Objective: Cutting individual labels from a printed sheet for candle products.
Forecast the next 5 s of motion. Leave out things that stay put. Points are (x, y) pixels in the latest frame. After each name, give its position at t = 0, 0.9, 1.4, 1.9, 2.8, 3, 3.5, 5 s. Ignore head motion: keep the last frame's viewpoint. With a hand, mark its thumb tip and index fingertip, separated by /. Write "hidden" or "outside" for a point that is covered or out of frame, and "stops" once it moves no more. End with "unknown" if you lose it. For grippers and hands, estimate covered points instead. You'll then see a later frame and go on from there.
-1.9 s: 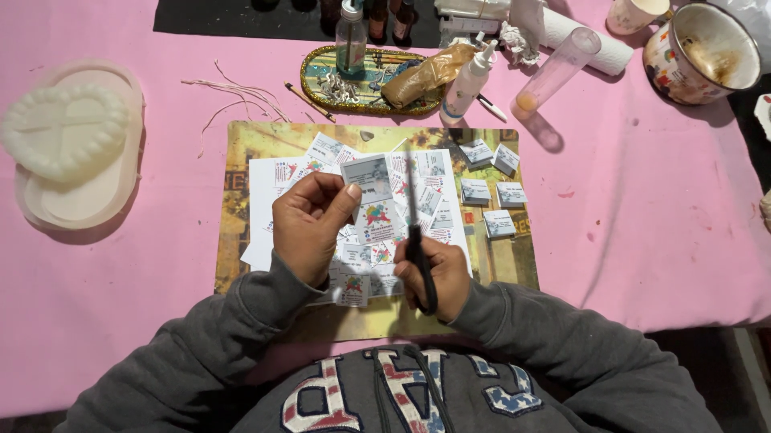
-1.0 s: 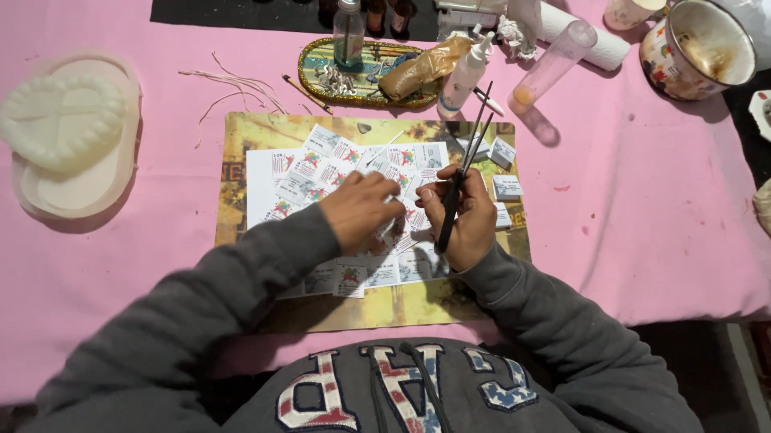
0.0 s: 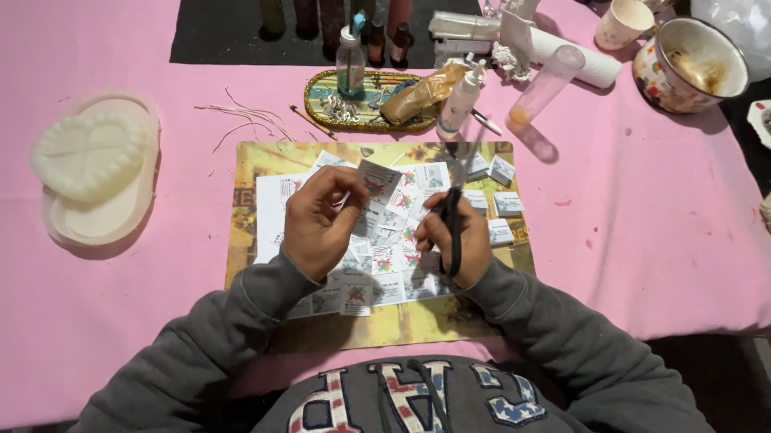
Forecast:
black-handled scissors: (454, 198) (408, 245) (409, 244) (408, 245) (407, 244) (408, 244) (409, 244) (417, 247)
printed paper candle label: (373, 196) (372, 189) (373, 190) (372, 191) (369, 187) (368, 187) (370, 190) (386, 205)
left hand: (362, 199)/(360, 196) (373, 220)/(371, 181) (375, 221)/(373, 181) (375, 223)/(373, 182) (372, 220)/(368, 179) (373, 220)/(367, 179) (374, 223)/(370, 179) (387, 236)/(388, 195)
right hand: (430, 217)/(427, 207) (412, 287)/(390, 263) (411, 284)/(390, 259) (411, 285)/(390, 260) (403, 283)/(395, 272) (401, 281)/(395, 272) (394, 284)/(399, 273) (397, 281)/(401, 274)

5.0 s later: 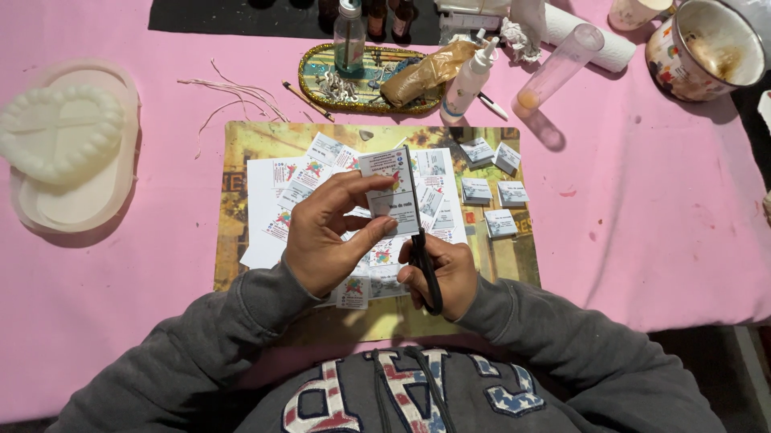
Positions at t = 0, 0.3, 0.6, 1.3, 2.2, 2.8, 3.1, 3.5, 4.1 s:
printed paper candle label: (390, 192) (392, 199) (392, 200) (356, 194) (365, 203) stops
left hand: (391, 225)/(393, 181) (394, 229)/(395, 187) (394, 230)/(397, 188) (361, 196)/(358, 172) (369, 204)/(370, 182) (369, 204)/(370, 182) (368, 204)/(368, 182) (369, 204)/(369, 183) (363, 201)/(366, 179)
right hand: (399, 270)/(402, 263) (403, 269)/(403, 261) (405, 265)/(405, 256) (427, 285)/(400, 248) (422, 279)/(396, 254) (421, 278)/(395, 254) stops

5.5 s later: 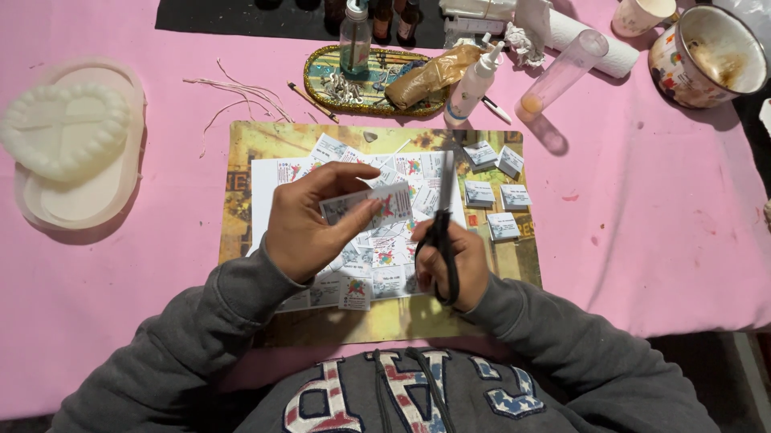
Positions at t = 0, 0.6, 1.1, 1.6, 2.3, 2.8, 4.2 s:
black-handled scissors: (442, 223) (468, 196) (416, 240) stops
printed paper candle label: (367, 208) (402, 200) (381, 182) (384, 185) (381, 185) (376, 179) (383, 187)
left hand: (375, 207)/(375, 174) (392, 221)/(385, 186) (367, 196)/(364, 188) (371, 200)/(367, 195) (371, 200)/(365, 195) (366, 193)/(360, 188) (372, 202)/(368, 199)
right hand: (423, 251)/(416, 239) (420, 230)/(437, 212) (425, 288)/(394, 251) (421, 282)/(394, 254) (416, 277)/(396, 251) (412, 280)/(400, 261) (401, 280)/(403, 267)

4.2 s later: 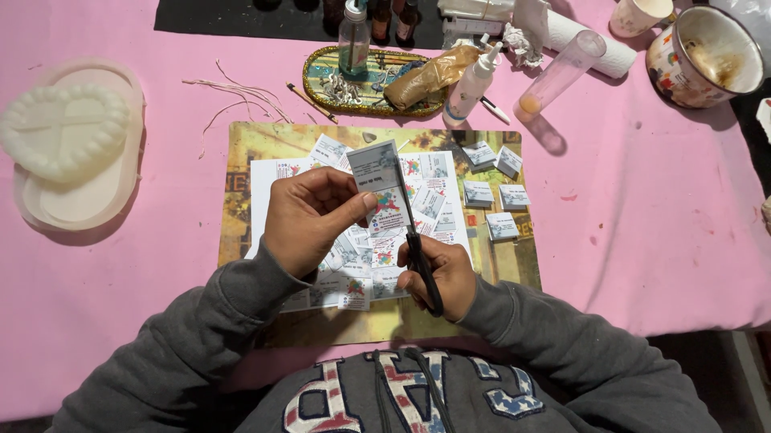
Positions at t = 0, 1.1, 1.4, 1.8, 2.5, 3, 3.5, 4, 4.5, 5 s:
black-handled scissors: (413, 236) (416, 238) (417, 238) (427, 229) (419, 235) stops
printed paper candle label: (381, 185) (388, 194) (389, 196) (381, 195) (365, 194) (373, 200) (372, 201) (368, 196) stops
left hand: (369, 201)/(365, 197) (376, 211)/(372, 210) (377, 212)/(372, 209) (374, 209)/(370, 197) (357, 195)/(359, 176) (365, 202)/(369, 184) stops
right hand: (399, 278)/(401, 265) (403, 279)/(400, 266) (399, 278)/(402, 268) (416, 265)/(408, 258) (430, 284)/(400, 254) (427, 278)/(399, 256) (427, 278)/(399, 255) (421, 275)/(402, 252) (416, 274)/(405, 262) (409, 272)/(404, 260)

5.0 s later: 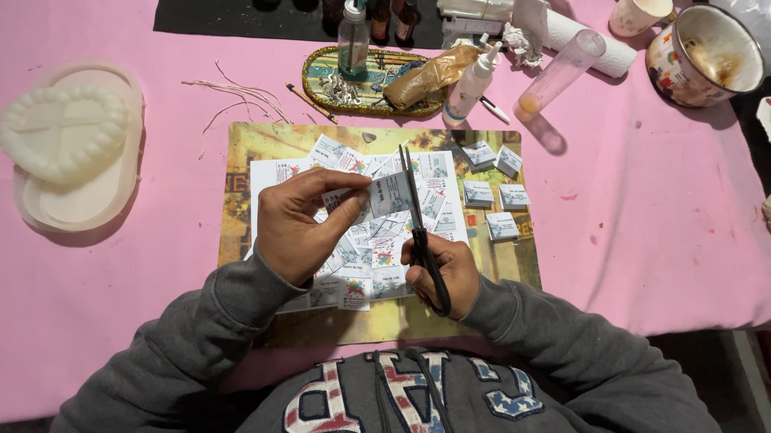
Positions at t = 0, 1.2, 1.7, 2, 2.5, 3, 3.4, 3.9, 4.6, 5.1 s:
printed paper candle label: (367, 197) (390, 186) (394, 186) (400, 197) (390, 205) (396, 210) stops
left hand: (361, 202)/(366, 182) (377, 188)/(376, 174) (380, 193)/(358, 165) (401, 230)/(389, 184) (391, 217)/(388, 194) (392, 226)/(390, 207) (399, 232)/(398, 212) (386, 218)/(384, 206) (393, 225)/(393, 199) (393, 225)/(393, 200)
right hand: (409, 274)/(405, 261) (424, 262)/(437, 249) (422, 203)/(427, 177) (408, 216)/(414, 194) (405, 215)/(416, 187) (412, 216)/(421, 193) (410, 218)/(411, 202) (399, 223)/(400, 209) (403, 215)/(402, 196) (412, 215)/(422, 199)

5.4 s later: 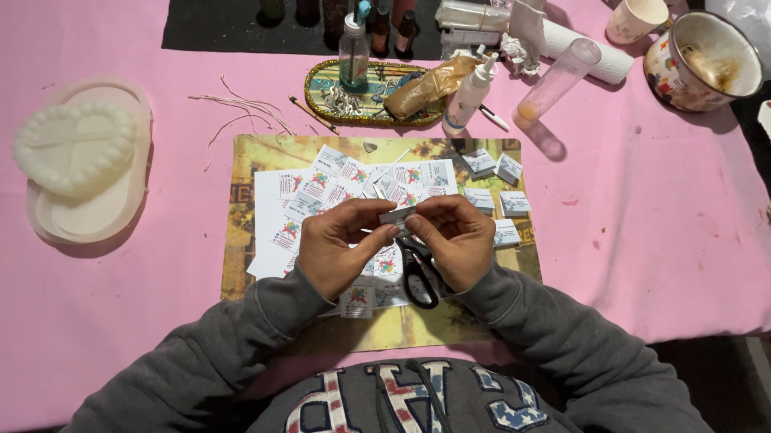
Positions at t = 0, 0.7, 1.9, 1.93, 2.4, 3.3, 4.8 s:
printed paper candle label: (396, 218) (398, 220) (399, 221) (398, 221) (397, 224) (390, 229) (370, 222)
left hand: (392, 233)/(392, 209) (389, 227)/(390, 218) (383, 224)/(382, 219) (383, 224)/(382, 219) (385, 229)/(384, 221) (394, 235)/(387, 218) (354, 209)/(356, 208)
right hand: (413, 222)/(420, 209) (411, 227)/(414, 213) (396, 234)/(396, 214) (397, 233)/(398, 215) (408, 226)/(414, 225) (408, 234)/(410, 228) (435, 213)/(436, 213)

